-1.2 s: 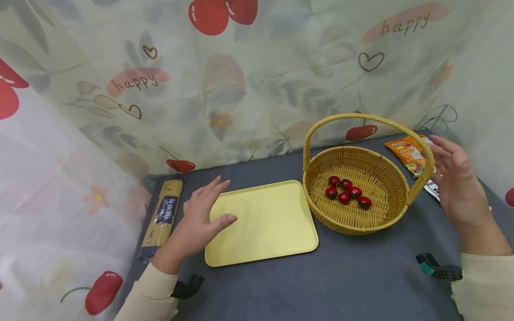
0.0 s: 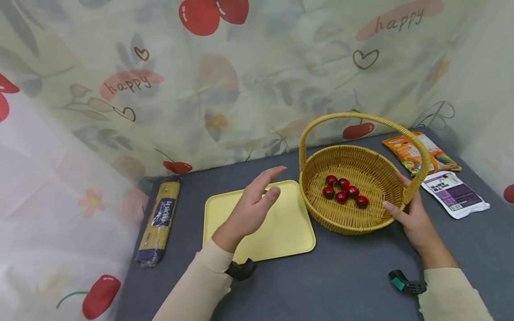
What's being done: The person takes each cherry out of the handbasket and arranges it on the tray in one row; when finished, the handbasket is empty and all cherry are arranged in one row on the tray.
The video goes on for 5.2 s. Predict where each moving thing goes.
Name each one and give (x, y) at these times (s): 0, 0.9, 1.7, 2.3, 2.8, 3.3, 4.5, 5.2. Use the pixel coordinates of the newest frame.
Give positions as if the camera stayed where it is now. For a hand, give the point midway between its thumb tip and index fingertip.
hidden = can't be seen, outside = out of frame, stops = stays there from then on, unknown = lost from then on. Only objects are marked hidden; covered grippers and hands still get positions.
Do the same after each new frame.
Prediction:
red cherry: (331, 180) (331, 180) (331, 180) (331, 174) (332, 169) (335, 163) (308, 172) (287, 199)
left hand: (283, 176) (321, 153) (333, 151) (333, 175) (336, 168) (339, 162) (310, 170) (289, 197)

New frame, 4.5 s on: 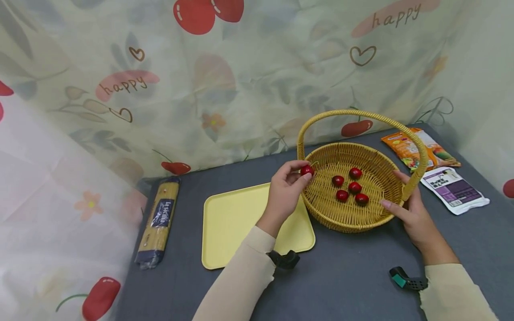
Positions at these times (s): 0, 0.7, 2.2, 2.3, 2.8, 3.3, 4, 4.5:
red cherry: (307, 170) (286, 198) (301, 219) stops
left hand: (308, 169) (288, 196) (302, 217) (302, 217) (298, 208) (286, 191) (312, 157) (333, 146)

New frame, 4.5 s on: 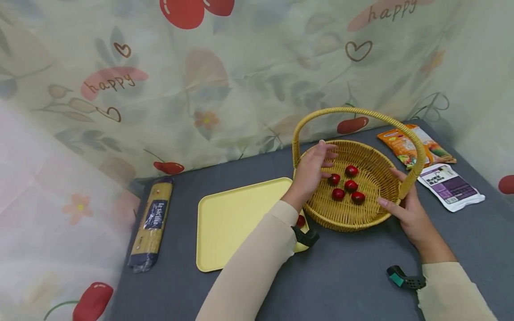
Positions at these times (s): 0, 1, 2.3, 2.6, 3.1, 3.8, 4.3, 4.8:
red cherry: (333, 179) (334, 180) (332, 160) (325, 168) (297, 190) (276, 216) (284, 222) (284, 222)
left hand: (329, 145) (335, 179) (332, 157) (325, 165) (298, 187) (280, 212) (286, 219) (287, 219)

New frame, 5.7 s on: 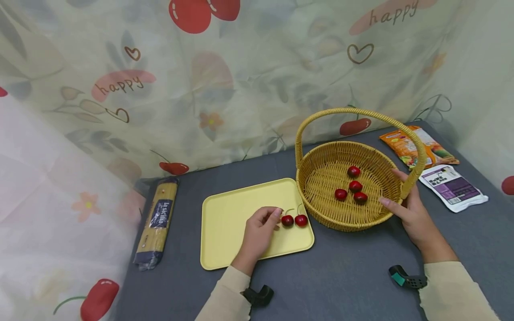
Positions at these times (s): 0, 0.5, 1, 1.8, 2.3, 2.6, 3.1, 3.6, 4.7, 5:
red cherry: (353, 172) (353, 172) (353, 172) (353, 172) (353, 172) (353, 172) (355, 174) (348, 175) (351, 159) (341, 159)
left hand: (281, 209) (277, 201) (299, 168) (335, 142) (345, 143) (348, 150) (358, 167) (349, 174) (350, 155) (342, 155)

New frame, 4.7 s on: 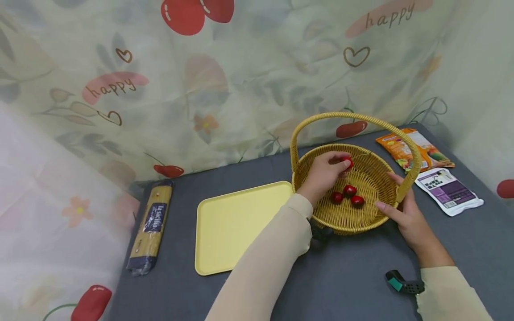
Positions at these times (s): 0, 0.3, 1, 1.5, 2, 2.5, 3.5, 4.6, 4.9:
red cherry: (347, 162) (338, 162) (298, 184) (265, 205) (264, 225) (268, 227) stops
left hand: (346, 158) (338, 158) (299, 180) (267, 200) (267, 220) (271, 223) (271, 221) (257, 195) (271, 183)

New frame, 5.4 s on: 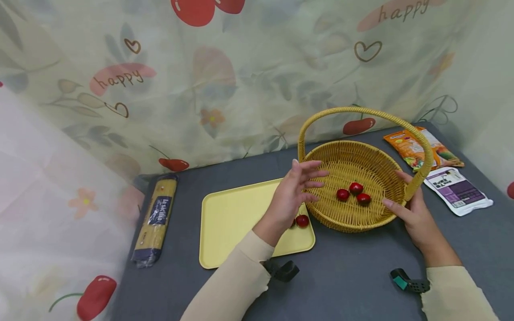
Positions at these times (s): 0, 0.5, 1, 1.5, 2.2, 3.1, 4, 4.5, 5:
red cherry: (343, 194) (343, 194) (343, 194) (344, 189) (345, 182) (345, 169) (319, 194) (288, 201) (263, 208)
left hand: (309, 161) (332, 151) (337, 156) (348, 183) (346, 176) (343, 164) (319, 190) (289, 195) (266, 203)

